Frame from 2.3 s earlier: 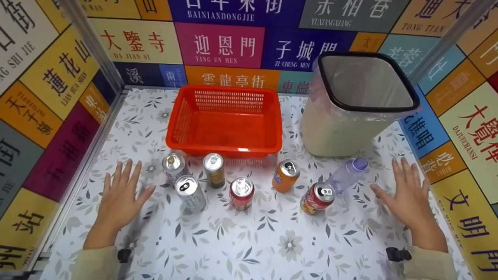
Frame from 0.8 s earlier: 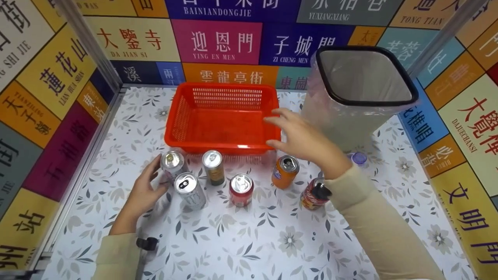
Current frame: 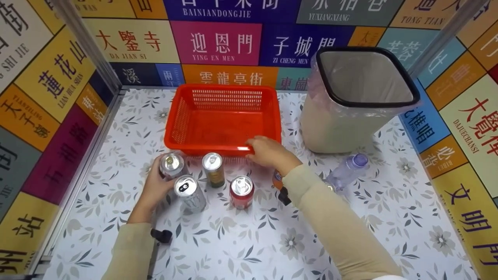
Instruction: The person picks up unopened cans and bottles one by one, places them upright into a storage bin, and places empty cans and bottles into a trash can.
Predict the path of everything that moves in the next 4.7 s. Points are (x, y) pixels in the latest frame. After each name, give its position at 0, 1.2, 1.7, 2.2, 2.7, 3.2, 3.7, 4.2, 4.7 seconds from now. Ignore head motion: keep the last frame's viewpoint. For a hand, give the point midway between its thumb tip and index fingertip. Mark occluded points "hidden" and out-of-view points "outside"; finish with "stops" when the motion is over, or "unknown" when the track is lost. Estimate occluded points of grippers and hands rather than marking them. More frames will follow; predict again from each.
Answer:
silver can with red lettering: (174, 168) (175, 168) (164, 166) (150, 146) (160, 115) (179, 101) (184, 101) (191, 105) (195, 109)
left hand: (182, 162) (187, 161) (176, 160) (162, 136) (172, 103) (189, 90) (193, 92) (198, 98) (202, 103)

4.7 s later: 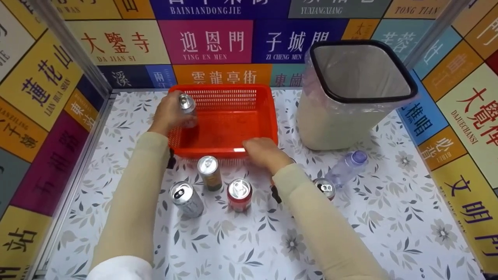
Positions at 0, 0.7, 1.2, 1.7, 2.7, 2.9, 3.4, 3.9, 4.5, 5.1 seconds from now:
left hand: (195, 105) (199, 104) (196, 105) (193, 102) (196, 100) (196, 101) (193, 98) (193, 91) (181, 101) (169, 171)

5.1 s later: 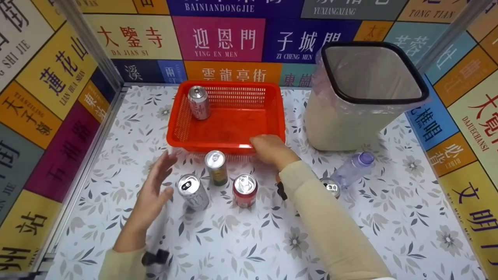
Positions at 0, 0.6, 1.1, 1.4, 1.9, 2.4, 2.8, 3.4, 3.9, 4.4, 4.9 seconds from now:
tall white energy drink can: (193, 192) (193, 191) (193, 190) (192, 190) (191, 189) (187, 189) (171, 175) (160, 139) (175, 118) (179, 113) (188, 111)
left hand: (178, 163) (201, 183) (207, 179) (206, 178) (205, 179) (201, 179) (183, 160) (170, 120) (182, 100) (187, 96) (197, 98)

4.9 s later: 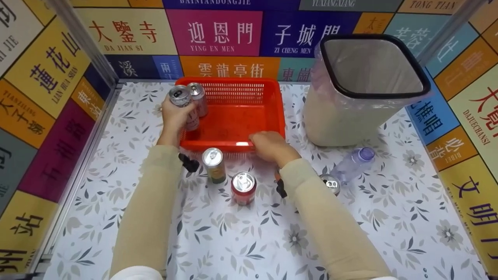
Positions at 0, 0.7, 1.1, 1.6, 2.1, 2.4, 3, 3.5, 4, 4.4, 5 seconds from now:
left hand: (194, 94) (198, 95) (198, 95) (200, 96) (199, 97) (199, 98) (199, 97) (192, 99) (187, 122) (202, 153) (216, 158)

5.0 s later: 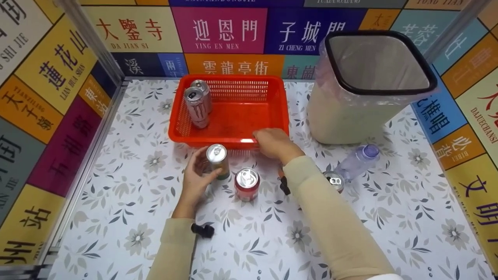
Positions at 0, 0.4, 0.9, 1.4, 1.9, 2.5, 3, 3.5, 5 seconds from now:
slim yellow and green can: (218, 161) (217, 160) (218, 160) (215, 162) (208, 162) (189, 145) (181, 118) (180, 110) (193, 117)
left hand: (220, 154) (226, 153) (229, 152) (225, 153) (219, 151) (203, 131) (193, 102) (190, 95) (206, 109)

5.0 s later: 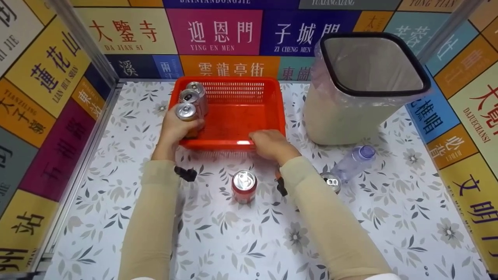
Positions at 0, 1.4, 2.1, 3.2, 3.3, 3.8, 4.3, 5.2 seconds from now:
left hand: (202, 111) (203, 114) (201, 109) (221, 156) (228, 162) (249, 178) (257, 177) (257, 178)

